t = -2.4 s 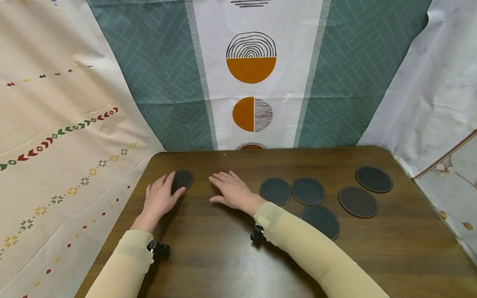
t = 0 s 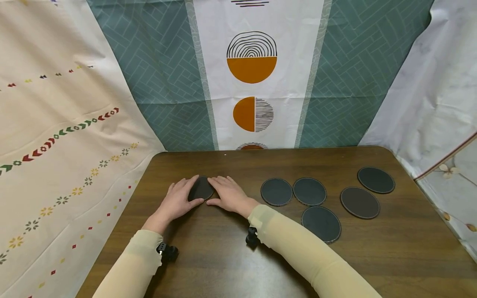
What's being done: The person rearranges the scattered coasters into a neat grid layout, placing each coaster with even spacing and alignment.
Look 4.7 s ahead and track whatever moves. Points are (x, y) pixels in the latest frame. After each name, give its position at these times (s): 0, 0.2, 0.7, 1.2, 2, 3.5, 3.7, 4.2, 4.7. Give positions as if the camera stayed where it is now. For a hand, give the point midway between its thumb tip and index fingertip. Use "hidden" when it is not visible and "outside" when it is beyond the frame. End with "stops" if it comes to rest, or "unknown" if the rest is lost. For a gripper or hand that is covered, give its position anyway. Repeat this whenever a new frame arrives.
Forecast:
dark brown round coaster: (202, 189) (204, 189) (213, 191) (217, 193) (217, 193) (250, 202) (253, 204) (265, 210) (274, 217)
left hand: (198, 188) (201, 189) (210, 191) (213, 193) (212, 193) (243, 202) (246, 205) (258, 212) (268, 218)

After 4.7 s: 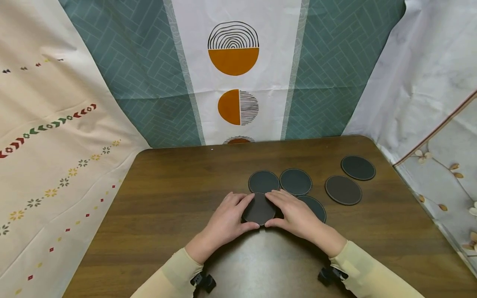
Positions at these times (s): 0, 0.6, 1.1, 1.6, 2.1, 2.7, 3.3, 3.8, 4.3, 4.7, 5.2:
dark brown round coaster: (260, 209) (267, 215) stops
left hand: (254, 211) (262, 217) (265, 218) (266, 217) (266, 216) (267, 217) (262, 213) (274, 205) (293, 197) (303, 190) (314, 184)
right hand: (264, 210) (271, 216) (272, 217) (273, 217) (274, 215) (274, 215) (284, 208) (301, 201) (320, 195) (332, 193) (342, 191)

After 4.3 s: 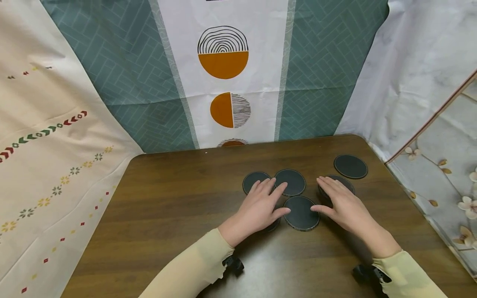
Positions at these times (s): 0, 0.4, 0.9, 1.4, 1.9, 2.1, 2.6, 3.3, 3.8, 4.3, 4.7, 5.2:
dark brown round coaster: (337, 190) (337, 190) (337, 190) (337, 190) (337, 190) (337, 190) (337, 190) (338, 189) (338, 189) (336, 188) (335, 188) (318, 183)
left hand: (286, 197) (296, 190) (307, 184) (315, 183) (322, 184) (325, 185) (325, 187) (328, 187) (330, 188) unknown
right hand: (313, 195) (325, 193) (335, 191) (341, 191) stops

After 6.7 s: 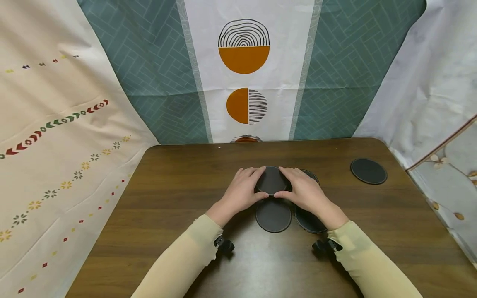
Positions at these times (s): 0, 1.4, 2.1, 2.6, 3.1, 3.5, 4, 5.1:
dark brown round coaster: (271, 181) (241, 182) stops
left hand: (265, 181) (234, 182) (232, 184) (234, 184) (233, 185) (234, 185) (234, 185) (238, 182)
right hand: (276, 181) (243, 182) (241, 183) (245, 183) (244, 183) (245, 183) (248, 183) (273, 183)

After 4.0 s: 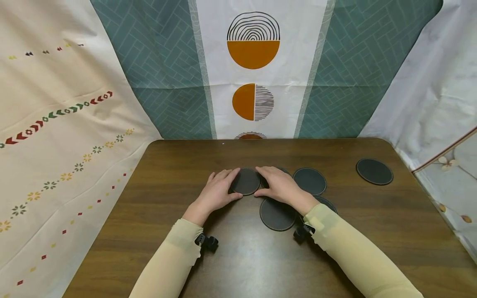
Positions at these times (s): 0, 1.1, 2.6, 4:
right hand: (253, 181) (278, 181) (333, 179) (373, 175)

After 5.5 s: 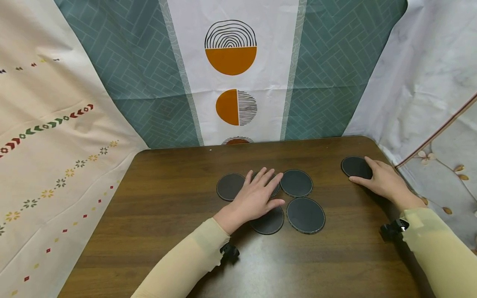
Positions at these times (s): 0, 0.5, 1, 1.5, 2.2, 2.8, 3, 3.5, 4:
black round coaster: (358, 169) (356, 169) (342, 167) (319, 169) (284, 178) (259, 188) (252, 193) (240, 204) (230, 215)
left hand: (281, 188) (275, 189) (262, 191) (248, 195) unknown
right hand: (358, 167) (356, 168) (341, 167) (318, 168) (282, 179) (258, 189) (250, 193) (238, 205) (227, 215)

